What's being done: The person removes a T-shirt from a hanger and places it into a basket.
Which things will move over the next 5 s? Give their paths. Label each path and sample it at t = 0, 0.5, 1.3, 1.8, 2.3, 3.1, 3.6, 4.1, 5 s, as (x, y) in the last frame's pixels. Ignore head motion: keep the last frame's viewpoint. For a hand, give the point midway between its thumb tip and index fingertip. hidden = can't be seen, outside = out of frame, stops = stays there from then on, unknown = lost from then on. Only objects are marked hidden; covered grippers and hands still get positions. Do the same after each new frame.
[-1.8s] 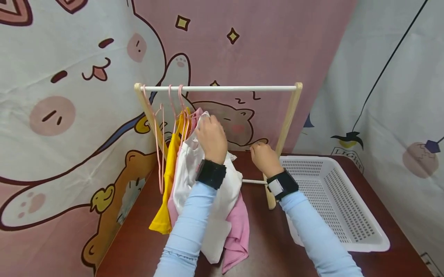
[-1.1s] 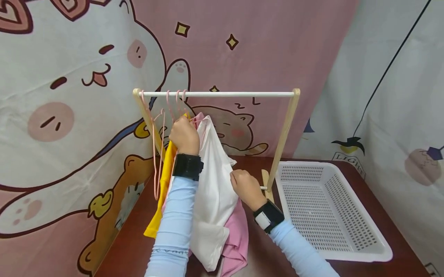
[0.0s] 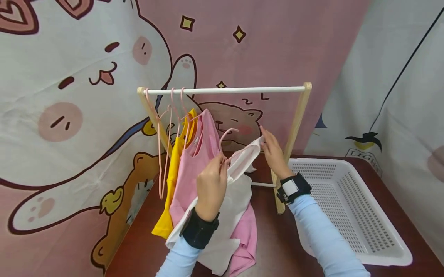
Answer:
white printed T-shirt: (232, 200) (227, 202) (228, 199) (228, 202) (237, 199) (230, 204) (230, 206) (239, 201) (240, 205)
pink clothes hanger: (228, 159) (218, 164) (211, 158) (218, 159) (227, 154) (248, 142) (259, 145) (255, 137) (255, 137)
left hand: (226, 161) (219, 166) (215, 157) (218, 156) (231, 154) (217, 198) (222, 181) (231, 195) (234, 212)
right hand: (260, 136) (258, 138) (257, 151) (249, 136) (248, 138) (267, 121) (265, 123) unknown

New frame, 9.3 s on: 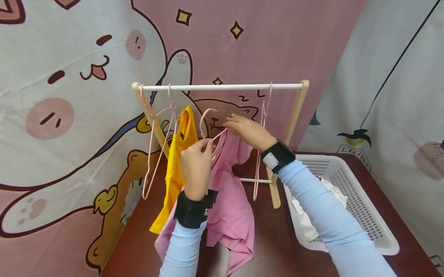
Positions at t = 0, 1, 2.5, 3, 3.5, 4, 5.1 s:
pink shirt: (228, 196) (220, 189) (233, 210) (229, 205) (232, 212) (230, 213) (242, 216)
pink clothes hanger: (210, 143) (203, 143) (229, 135) (248, 138) (239, 137) stops
left hand: (210, 141) (195, 151) (216, 170) (212, 193) (226, 165) (224, 193) (237, 217)
right hand: (227, 129) (244, 110) (234, 119) (241, 114) (253, 134) (240, 210) (243, 213)

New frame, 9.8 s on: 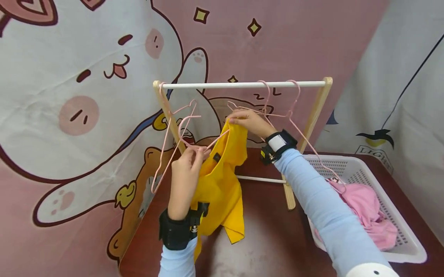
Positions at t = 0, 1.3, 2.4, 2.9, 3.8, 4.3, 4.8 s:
yellow T-shirt: (222, 183) (226, 184) (228, 196) (226, 197) (222, 206) (221, 209) (224, 214)
pink clothes hanger: (205, 150) (204, 139) (223, 135) (233, 127) (227, 142) (215, 127) (221, 131)
left hand: (202, 150) (204, 147) (221, 162) (216, 179) (223, 200) (230, 204) (218, 210)
right hand: (226, 121) (231, 125) (229, 120) (242, 101) (236, 108) (242, 112) (221, 184)

